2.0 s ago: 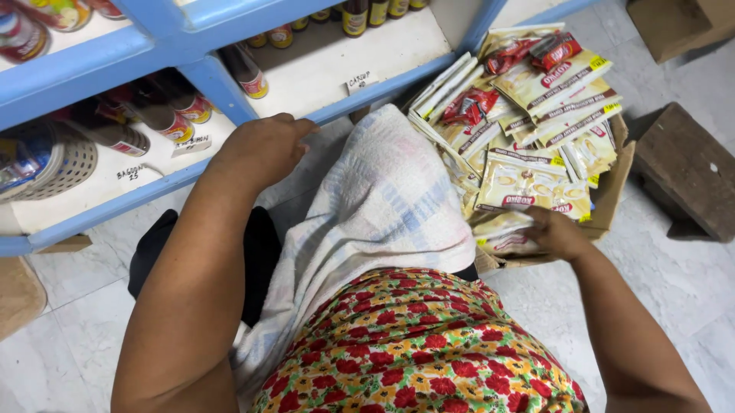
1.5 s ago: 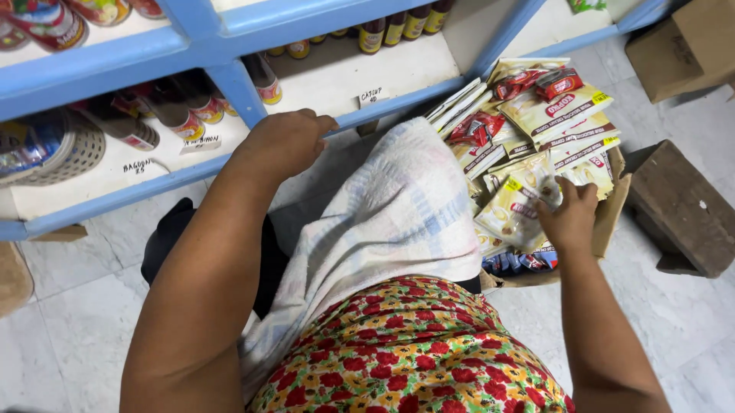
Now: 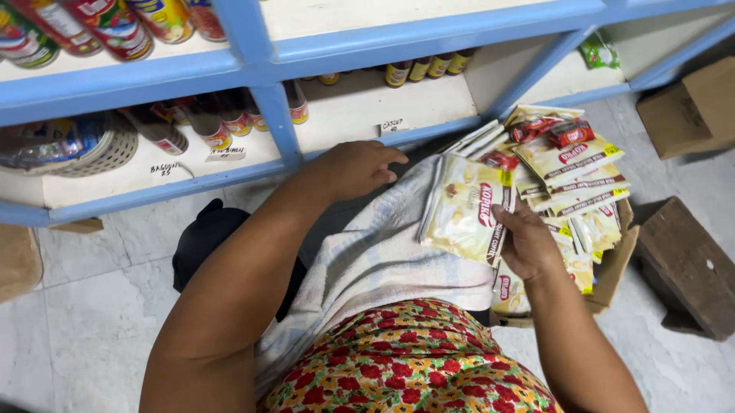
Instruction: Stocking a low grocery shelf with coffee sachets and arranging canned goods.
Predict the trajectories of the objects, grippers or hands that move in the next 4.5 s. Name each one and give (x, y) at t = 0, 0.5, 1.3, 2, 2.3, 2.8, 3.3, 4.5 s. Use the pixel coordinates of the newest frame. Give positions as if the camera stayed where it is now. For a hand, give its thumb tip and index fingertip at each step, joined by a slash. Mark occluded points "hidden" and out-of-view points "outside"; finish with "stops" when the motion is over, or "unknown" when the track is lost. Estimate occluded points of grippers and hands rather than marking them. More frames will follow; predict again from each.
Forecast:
cream Kopiko coffee sachet bundle: (465, 210) (460, 210) (461, 190) (447, 187) (447, 190) (456, 192) stops
left hand: (393, 180)/(403, 162) (415, 199)/(431, 169) (432, 180)/(435, 122) (426, 166)/(435, 129) (424, 166)/(440, 130) (428, 178)/(438, 124) (428, 191)/(440, 153) (419, 228)/(437, 183)
right hand: (496, 208)/(490, 196) (483, 219)/(483, 198) (473, 210)/(482, 183) (476, 162)/(470, 149) (486, 162)/(475, 147) (506, 154)/(503, 153) (495, 201)/(523, 172) (479, 253)/(486, 221)

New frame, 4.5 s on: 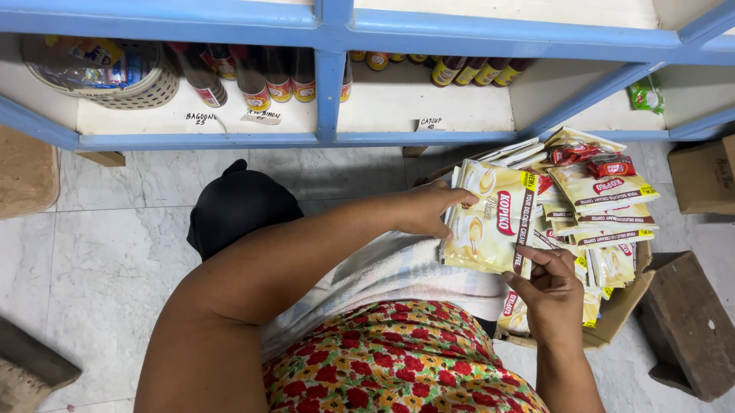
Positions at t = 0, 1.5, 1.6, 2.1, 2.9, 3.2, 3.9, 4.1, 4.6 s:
cream Kopiko coffee sachet bundle: (490, 217) (485, 229) (485, 230) (479, 233) outside outside outside outside outside
left hand: (448, 240)/(476, 199) (437, 262)/(466, 221) (433, 265)/(462, 223) (428, 267)/(452, 230) (447, 69)/(480, 9) outside outside outside outside
right hand: (505, 279)/(520, 248) (516, 284)/(519, 266) (505, 291)/(512, 271) (502, 294)/(502, 275) (554, 83)/(555, 64) outside outside outside outside

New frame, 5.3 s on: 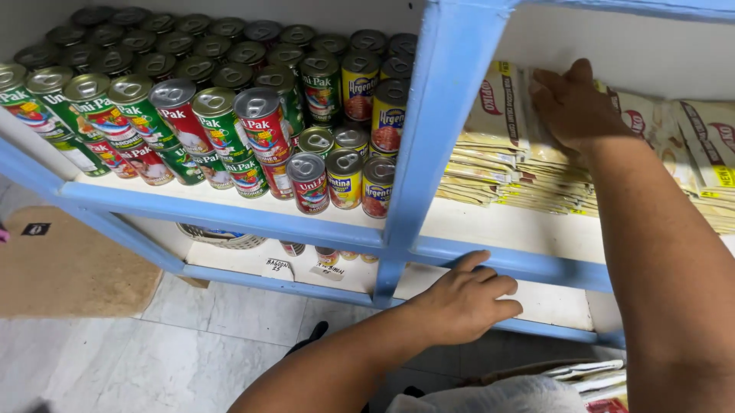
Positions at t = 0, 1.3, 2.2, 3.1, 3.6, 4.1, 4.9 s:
cream Kopiko coffee sachet bundle: (551, 128) (565, 118) stops
cream Kopiko coffee sachet bundle: hidden hidden outside outside (596, 395) (573, 381) (640, 366)
left hand: (499, 315)/(511, 314) (511, 334)/(526, 338) (487, 331)/(502, 333) (486, 343)/(503, 336) (528, 373)/(545, 351) (539, 352)/(538, 344) (535, 350)/(551, 329)

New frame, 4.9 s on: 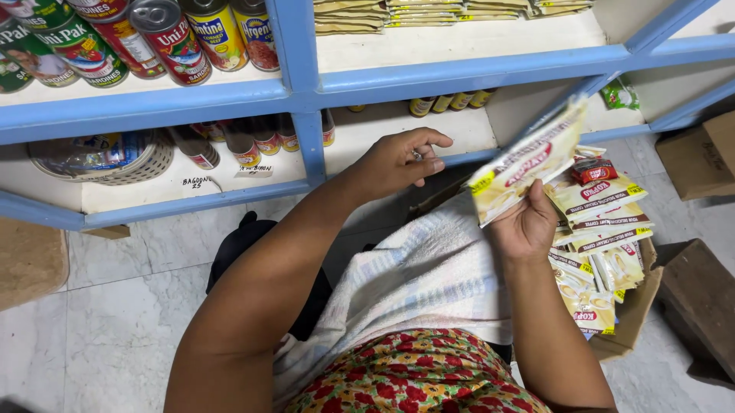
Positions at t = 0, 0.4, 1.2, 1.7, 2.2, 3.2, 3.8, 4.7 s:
cream Kopiko coffee sachet bundle: (528, 161) (505, 164) (500, 227) (496, 228) (493, 223) (483, 75) outside outside
left hand: (441, 166)/(452, 145) (444, 180)/(455, 161) (457, 234)/(475, 220) (457, 244)/(474, 229) (451, 234)/(468, 223) (421, 127)/(435, 103) outside outside
right hand: (542, 181)/(533, 158) (530, 180)/(528, 151) (519, 257)/(558, 229) (501, 286)/(512, 268) (503, 273)/(511, 258) (518, 142)/(527, 118) outside outside

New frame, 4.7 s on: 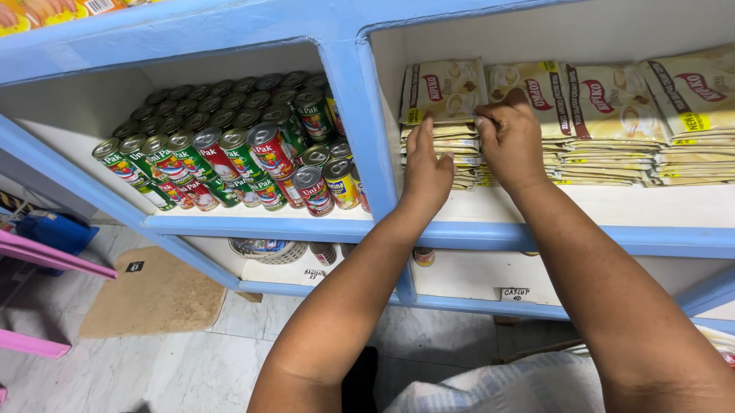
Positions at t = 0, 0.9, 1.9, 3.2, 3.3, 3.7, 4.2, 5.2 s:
cream Kopiko coffee sachet bundle: (443, 92) (466, 114) stops
left hand: (449, 153)/(427, 114) (492, 323)/(507, 320) (499, 338)/(505, 334) (508, 341)/(511, 340) (506, 342)/(511, 341) (501, 344)/(505, 345) (499, 337)/(506, 339) (484, 355)/(502, 349)
right hand: (479, 118)/(479, 110) (501, 319)/(493, 307) (542, 329)/(545, 319) (517, 334)/(512, 308) (514, 334)/(510, 308) (506, 334)/(503, 311) (506, 316)/(498, 298) (510, 302)/(509, 290)

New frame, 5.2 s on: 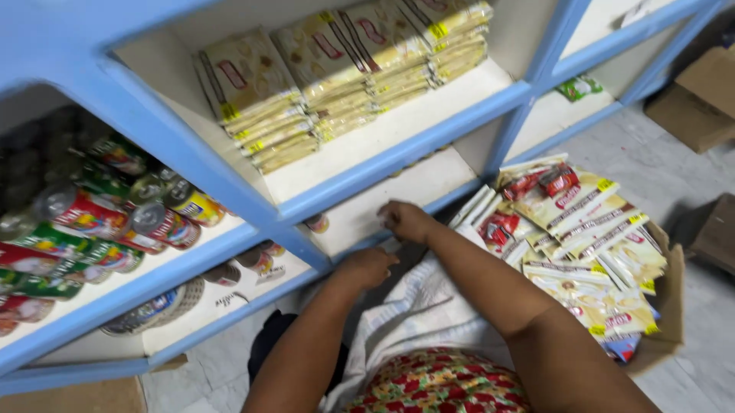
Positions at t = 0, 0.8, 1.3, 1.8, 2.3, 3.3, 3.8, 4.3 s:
folded strip of Kopiko coffee sachets: (591, 302) (554, 284) (540, 283) (554, 297) (574, 303) (491, 293) (489, 249) (468, 257)
left hand: (387, 276)/(397, 263) (371, 286)/(381, 270) (387, 277)/(394, 263) (405, 261)/(413, 247) (408, 258)/(416, 244) (404, 261)/(409, 248) (428, 263)/(431, 244) (433, 259)/(435, 253)
right hand: (386, 224)/(381, 215) (561, 274)/(562, 258) (562, 279)/(580, 263) (583, 294)/(580, 287) (620, 335)/(615, 326) (573, 202)/(570, 215) (502, 188)/(495, 191) (488, 212)/(466, 207)

